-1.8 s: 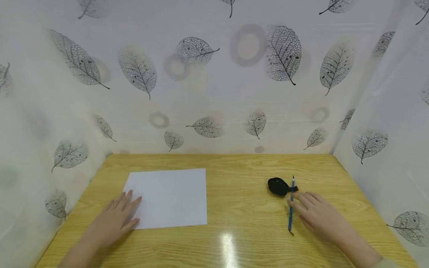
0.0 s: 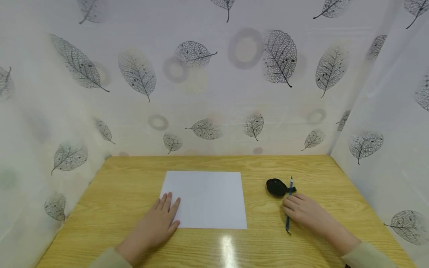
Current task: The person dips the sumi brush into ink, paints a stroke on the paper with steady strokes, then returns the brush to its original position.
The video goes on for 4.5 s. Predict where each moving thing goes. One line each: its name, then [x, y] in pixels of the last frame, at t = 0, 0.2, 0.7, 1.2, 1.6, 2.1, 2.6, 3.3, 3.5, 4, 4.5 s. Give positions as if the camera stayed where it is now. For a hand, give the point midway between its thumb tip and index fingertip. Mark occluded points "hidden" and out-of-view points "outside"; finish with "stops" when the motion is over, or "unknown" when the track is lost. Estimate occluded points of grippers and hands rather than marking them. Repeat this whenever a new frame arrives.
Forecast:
white sheet of paper: [202, 199] [207, 199] [214, 199] stops
blue-handled sumi brush: [290, 204] [289, 204] [291, 202] [292, 195] [286, 189] [286, 186] [291, 178] [302, 177] [304, 177] [313, 177] [310, 176]
left hand: [179, 211] [184, 211] [190, 211] stops
right hand: [285, 209] [287, 209] [290, 209] [291, 198] [287, 191] [283, 184] [291, 176] [303, 177] [307, 174] [317, 174] [315, 173]

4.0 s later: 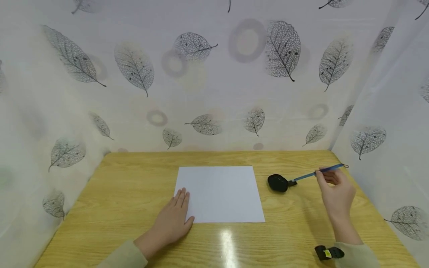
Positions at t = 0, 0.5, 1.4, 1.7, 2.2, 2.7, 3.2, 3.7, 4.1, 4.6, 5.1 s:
blue-handled sumi brush: [315, 173] [312, 173] [313, 171] [312, 171] [316, 172] [320, 172] [319, 173] [319, 167] [312, 165] [301, 164] [288, 162]
right hand: [319, 170] [316, 169] [317, 167] [316, 168] [320, 168] [323, 169] [322, 170] [321, 164] [314, 161] [303, 160] [291, 158]

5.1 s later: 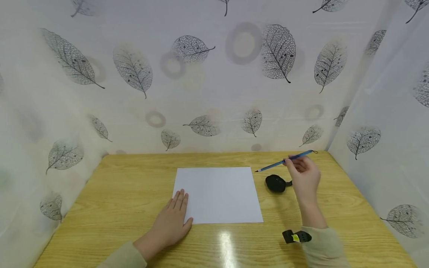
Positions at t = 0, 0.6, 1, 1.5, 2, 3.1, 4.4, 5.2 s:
blue-handled sumi brush: [284, 162] [267, 160] [256, 162] [247, 164] [238, 167] [225, 172] [220, 174] [220, 175]
right hand: [288, 158] [269, 157] [259, 159] [251, 161] [241, 163] [227, 169] [222, 171] [224, 172]

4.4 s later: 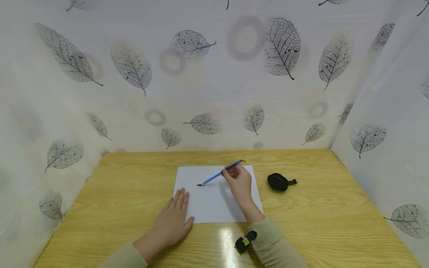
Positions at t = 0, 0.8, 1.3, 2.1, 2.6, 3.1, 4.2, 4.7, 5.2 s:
blue-handled sumi brush: [221, 173] [222, 174] [222, 173] [224, 173] [228, 173] [234, 173] [246, 173] [250, 173] [253, 174]
right hand: [223, 170] [225, 171] [224, 171] [226, 171] [231, 170] [237, 170] [249, 171] [252, 172] [256, 173]

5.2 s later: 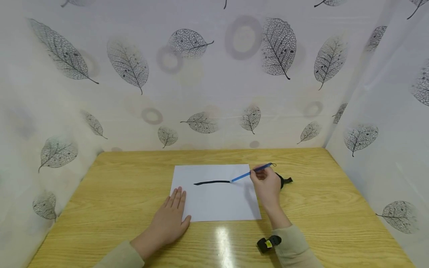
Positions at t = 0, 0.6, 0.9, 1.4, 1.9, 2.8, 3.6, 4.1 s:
blue-handled sumi brush: [249, 173] [251, 173] [252, 173] [253, 173] [253, 173] [254, 167] [261, 164] [269, 166]
right hand: [252, 171] [254, 171] [255, 171] [256, 171] [255, 171] [256, 166] [262, 164] [269, 166]

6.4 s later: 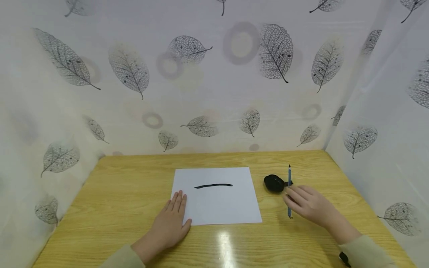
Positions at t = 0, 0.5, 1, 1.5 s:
blue-handled sumi brush: [290, 191] [289, 198] [288, 200] [288, 201]
right hand: [288, 196] [289, 205] [286, 208] unknown

